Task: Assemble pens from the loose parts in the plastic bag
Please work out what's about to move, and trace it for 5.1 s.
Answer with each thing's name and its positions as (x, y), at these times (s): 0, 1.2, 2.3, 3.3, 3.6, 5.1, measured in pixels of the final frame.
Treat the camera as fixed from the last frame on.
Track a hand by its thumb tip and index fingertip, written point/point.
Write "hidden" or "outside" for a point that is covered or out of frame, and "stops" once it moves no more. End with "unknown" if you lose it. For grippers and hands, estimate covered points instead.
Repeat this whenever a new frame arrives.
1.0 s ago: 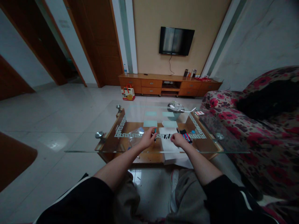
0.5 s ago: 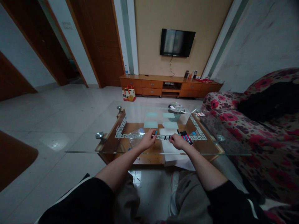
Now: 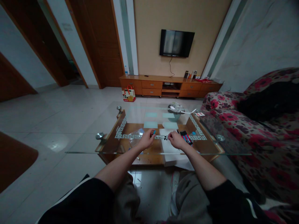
blue and black pen barrel: (153, 133) (155, 134) (156, 136) (157, 136) (157, 136) (156, 140)
left hand: (155, 135)/(156, 131) (157, 136)/(157, 133) (157, 138)/(160, 136) (160, 138)/(161, 139) (161, 138)/(162, 138) (159, 135)/(159, 134)
right hand: (170, 137)/(169, 139) (170, 127)/(170, 128) (170, 127)/(170, 128) (163, 132)/(163, 133) (163, 132)/(163, 134) (170, 140)/(168, 134)

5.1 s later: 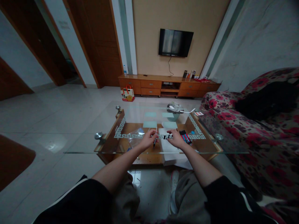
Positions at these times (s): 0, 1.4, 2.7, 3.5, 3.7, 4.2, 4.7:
blue and black pen barrel: (155, 139) (149, 133) (155, 134) stops
left hand: (158, 134)/(158, 134) (152, 130)/(153, 133) (159, 134)/(159, 137) (159, 135)/(160, 135) (160, 136)/(159, 130) (160, 136)/(162, 133) (157, 135)/(159, 134)
right hand: (169, 139)/(167, 133) (160, 136)/(160, 136) (163, 129)/(165, 128) (160, 132)/(161, 130) (160, 133)/(161, 130) (160, 133)/(161, 130) (171, 135)/(168, 130)

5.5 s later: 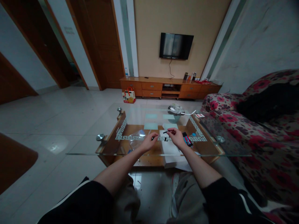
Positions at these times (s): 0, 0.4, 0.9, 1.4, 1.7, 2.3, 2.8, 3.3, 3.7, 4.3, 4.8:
black pen grip section: (165, 132) (164, 133) (163, 133) (162, 134) (162, 134) (160, 137) (160, 138) (160, 139) (160, 138) hidden hidden
right hand: (168, 132)/(168, 130) (167, 132)/(167, 131) (167, 132)/(166, 131) (166, 133)/(165, 132) (165, 133)/(165, 132) (163, 137)/(162, 136) (162, 138)/(162, 137) (162, 137)/(163, 142) stops

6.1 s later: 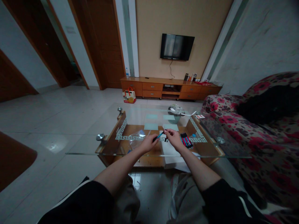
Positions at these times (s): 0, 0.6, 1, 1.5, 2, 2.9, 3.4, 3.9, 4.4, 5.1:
black pen end piece: (166, 139) (166, 139) (165, 139) (169, 130) (168, 131) (167, 132) (167, 132) (164, 134) hidden hidden
right hand: (165, 131)/(164, 133) (169, 138)/(169, 134) (166, 140)/(165, 138) (171, 129)/(171, 129) (170, 130)/(170, 129) (170, 130)/(170, 129) (169, 131)/(169, 130) (166, 134)/(166, 132) (162, 138)/(162, 135) (170, 138)/(168, 134)

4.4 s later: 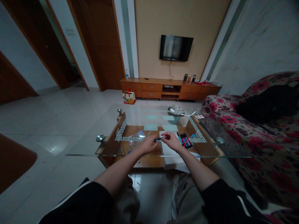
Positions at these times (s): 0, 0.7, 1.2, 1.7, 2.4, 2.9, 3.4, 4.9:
small pen tip cone: (167, 142) (167, 142) (166, 141) (166, 141) (161, 138) (160, 139) (160, 140) hidden
right hand: (162, 139)/(162, 136) (170, 138)/(168, 135) (168, 144)/(165, 142) (168, 143)/(166, 142) (162, 139)/(161, 138) (161, 140)/(161, 139) stops

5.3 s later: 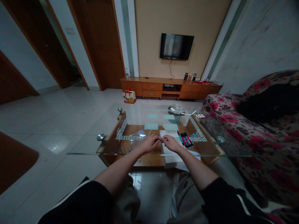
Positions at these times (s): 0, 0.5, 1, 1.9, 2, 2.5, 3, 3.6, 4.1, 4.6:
blue and black pen barrel: (157, 140) (158, 140) (158, 140) (161, 136) (161, 138) (162, 140) (162, 141) (171, 135) (191, 136) (186, 134)
left hand: (159, 141)/(160, 142) (159, 141)/(160, 142) (159, 140)/(160, 142) (158, 142)/(161, 139) (159, 143)/(162, 140) (161, 152)/(162, 144) (162, 152)/(160, 147) (158, 146)/(157, 139) (153, 138)/(152, 137) (149, 135)/(148, 134)
right hand: (161, 138)/(162, 143) (161, 139)/(162, 141) (161, 138)/(162, 141) (167, 130)/(166, 135) (165, 131)/(165, 135) (165, 131)/(164, 134) (165, 131)/(164, 135) (171, 133)/(171, 130) (193, 137)/(192, 136) (181, 136)/(188, 135)

